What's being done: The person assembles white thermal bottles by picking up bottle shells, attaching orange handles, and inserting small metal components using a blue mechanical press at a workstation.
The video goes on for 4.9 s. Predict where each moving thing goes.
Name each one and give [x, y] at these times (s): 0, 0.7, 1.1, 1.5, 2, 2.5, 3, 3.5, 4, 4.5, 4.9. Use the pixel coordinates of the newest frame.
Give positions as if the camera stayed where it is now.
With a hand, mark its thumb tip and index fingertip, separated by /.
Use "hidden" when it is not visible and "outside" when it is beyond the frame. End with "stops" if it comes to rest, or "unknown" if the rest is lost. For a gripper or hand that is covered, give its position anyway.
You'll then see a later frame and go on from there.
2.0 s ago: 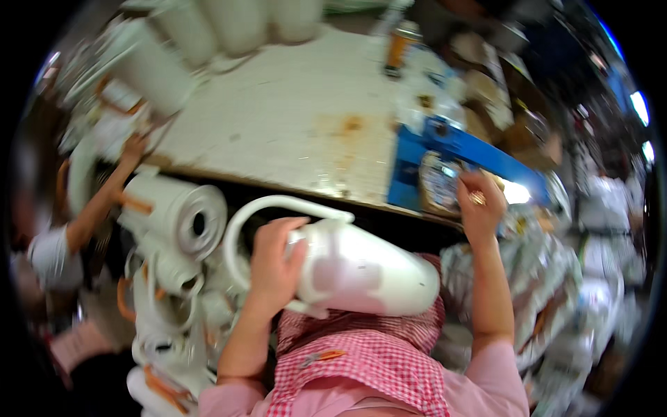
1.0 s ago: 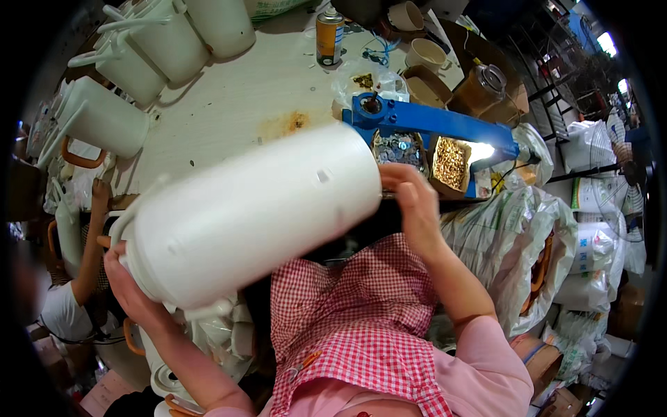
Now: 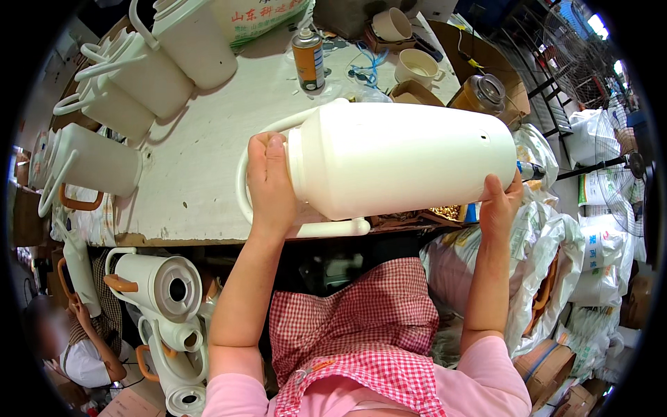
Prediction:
white thermal bottle shell: [401, 158] [408, 160] [401, 152] [399, 149] [422, 161] [399, 181] [406, 184] [413, 177] [394, 180] [412, 168] [421, 165]
orange handle: hidden hidden hidden hidden [581, 266] [457, 181] [455, 170] [385, 110] [371, 121] [422, 101] [422, 83]
left hand: [271, 137]/[289, 141] [280, 129]/[273, 115] [338, 116]/[331, 95] [338, 114]/[329, 96] [349, 134]/[343, 102] [381, 146]/[354, 107] [391, 142]/[366, 113] [386, 151]/[361, 107] [374, 154]/[353, 113] [366, 150]/[351, 111] [406, 94]/[378, 82]
right hand: [490, 173]/[495, 154] [483, 174]/[482, 160] [499, 310]/[510, 305] [539, 259]/[543, 248] [573, 257]/[577, 241] [364, 112]/[381, 122] [378, 94]/[392, 107] [366, 127]/[383, 106] [357, 137]/[372, 113] [498, 86]/[502, 75] [486, 144]/[478, 133]

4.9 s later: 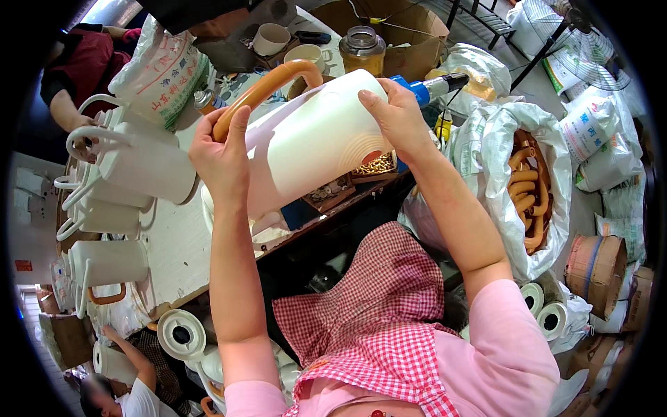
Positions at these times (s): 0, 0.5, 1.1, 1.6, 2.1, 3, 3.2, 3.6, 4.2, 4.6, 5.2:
white thermal bottle shell: [307, 144] [210, 234] [260, 300] [257, 300] [256, 299] [258, 298] [257, 296] [261, 296] [261, 294] [258, 295] [204, 241]
orange handle: [263, 87] [141, 211] [202, 295] [211, 297] [212, 297] [213, 300] [210, 295] [210, 295] [214, 293] [215, 296] [156, 232]
small brass screw: hidden hidden hidden [361, 154] [267, 191] [232, 163] [232, 158] [229, 156] [229, 156] [229, 156] hidden
small silver washer: hidden hidden hidden hidden hidden hidden hidden [316, 175] [244, 139] [239, 148] hidden
left hand: [249, 106]/[236, 108] [132, 236]/[132, 238] [192, 326]/[189, 321] [202, 325]/[197, 321] [202, 325]/[197, 322] [202, 326]/[198, 323] [200, 325]/[196, 322] [198, 325]/[194, 321] [205, 321]/[197, 320] [206, 324]/[199, 323] [153, 262]/[141, 267]
right hand: [360, 90]/[358, 84] [377, 152]/[378, 150] [371, 144]/[371, 140] [372, 149]/[375, 142] [291, 176]/[289, 168] [247, 146]/[244, 140] [251, 149]/[248, 145] [322, 179]/[320, 172] [259, 143]/[252, 140] [251, 146]/[241, 148] [237, 201]/[237, 190]

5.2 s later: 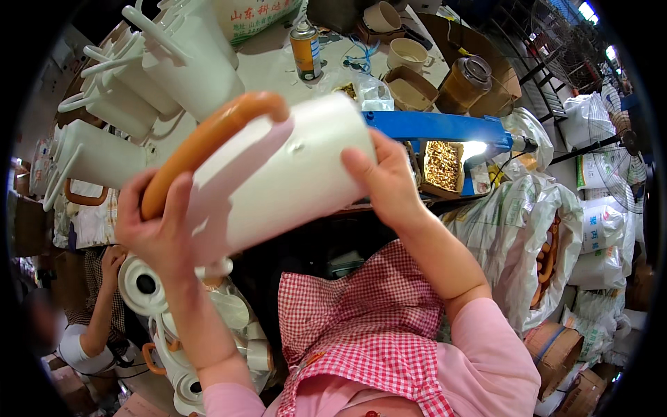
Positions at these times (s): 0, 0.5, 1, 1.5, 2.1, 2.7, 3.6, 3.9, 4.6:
white thermal bottle shell: [273, 177] [320, 128] [320, 140] [312, 144] [318, 145] stops
orange handle: [206, 139] [266, 76] [279, 74] [306, 60] [315, 73] [318, 79] [312, 73] [309, 71] [317, 79]
left hand: [183, 174]/[162, 175] [250, 92]/[225, 91] [256, 88]/[242, 94] [326, 67]/[306, 70] [330, 80]/[318, 81] [332, 88]/[313, 90] [325, 79]/[310, 81] [323, 77]/[308, 83] [329, 92]/[305, 87]
right hand: [344, 152]/[333, 140] [393, 111]/[374, 103] [384, 109]/[370, 106] [373, 102]/[361, 101] [365, 101]/[354, 101] [368, 99]/[355, 96] [364, 96]/[354, 99] [364, 95]/[355, 97] [368, 99]/[360, 100]

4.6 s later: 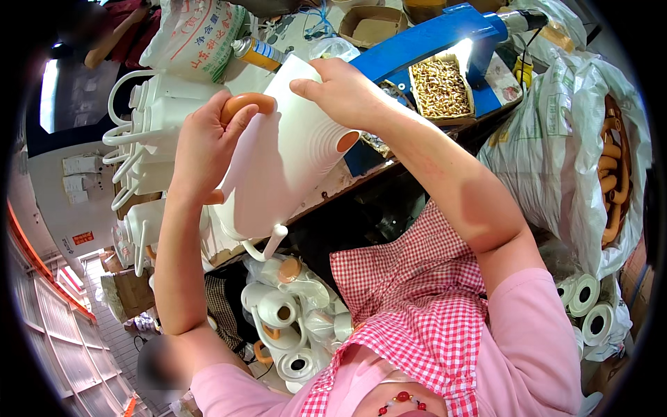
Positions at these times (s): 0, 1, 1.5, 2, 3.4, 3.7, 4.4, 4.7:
white thermal bottle shell: [283, 151] [268, 159] [282, 223] [391, 266] [348, 274] [272, 285] [180, 246] [180, 246]
orange handle: [240, 104] [222, 116] [229, 302] [373, 291] [376, 290] [247, 307] [184, 254] [184, 254]
white thermal bottle shell: [167, 106] [167, 106] [167, 106] [167, 106] [167, 106] [167, 106] [167, 106] [149, 170]
white round base cap: hidden [565, 294] [559, 290] [581, 296] [443, 179] [298, 228] [226, 234] [226, 234]
left hand: [253, 108]/[240, 114] [230, 112]/[238, 106] [225, 265]/[229, 240] [388, 299]/[379, 281] [382, 306]/[358, 287] [252, 312]/[233, 294] [178, 195]/[163, 178] [132, 156]/[123, 142]
right hand: [295, 84]/[304, 81] [279, 101]/[294, 90] [558, 291]/[566, 292] [568, 277]/[572, 281] [471, 109]/[442, 102] [438, 119]/[401, 130] [436, 191]/[431, 186] [361, 217]/[358, 207]

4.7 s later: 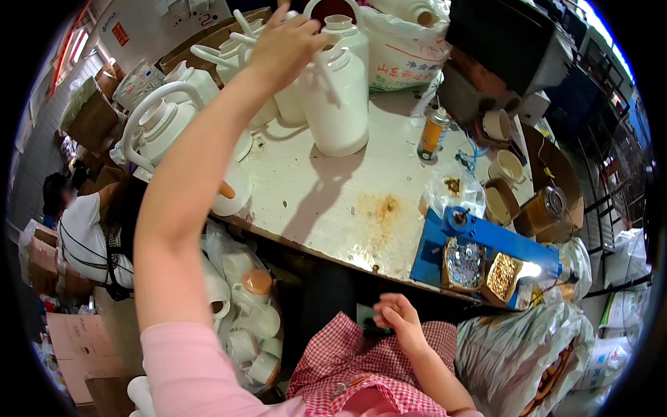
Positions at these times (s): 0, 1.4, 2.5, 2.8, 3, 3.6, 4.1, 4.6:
white thermal bottle shell: [336, 99] [379, 348] [372, 352] stops
small brass screw: hidden hidden [491, 214] [466, 212] stops
left hand: [304, 55]/[321, 39] [333, 332]/[331, 300] [304, 327]/[311, 314] [308, 330]/[313, 317] [307, 328]/[313, 314] [308, 319]/[315, 308] unknown
right hand: [386, 308]/[383, 297] [498, 272]/[499, 270] [497, 211]/[497, 207] [472, 206]/[468, 202] [473, 208]/[469, 203] [459, 262]/[458, 256] [453, 260]/[452, 257] [457, 267]/[458, 262]

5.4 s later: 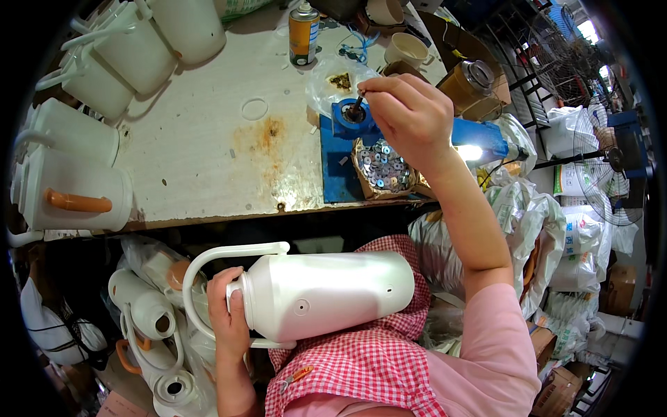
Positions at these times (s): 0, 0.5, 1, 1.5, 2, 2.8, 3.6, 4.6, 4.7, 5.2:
white thermal bottle shell: [325, 292] [249, 272] [344, 118] [396, 124] [400, 131] [394, 123] [397, 121] [402, 144] [401, 147] [408, 149]
orange handle: hidden hidden hidden hidden hidden [513, 238] [529, 261] [459, 143] [453, 135] [464, 133]
left hand: [238, 291]/[239, 273] [128, 321]/[137, 305] [183, 97]/[203, 97] [268, 95]/[282, 99] [277, 101]/[291, 107] [343, 93]/[338, 65] [349, 89]/[339, 60] [393, 116]/[368, 77] stops
right hand: [374, 99]/[379, 103] [361, 199]/[343, 198] [463, 115]/[447, 103] [490, 134]/[480, 121] [489, 137]/[476, 127] [514, 246]/[512, 227] [519, 262]/[530, 251] [385, 59]/[396, 77] [383, 56]/[398, 75] [384, 60]/[402, 72]

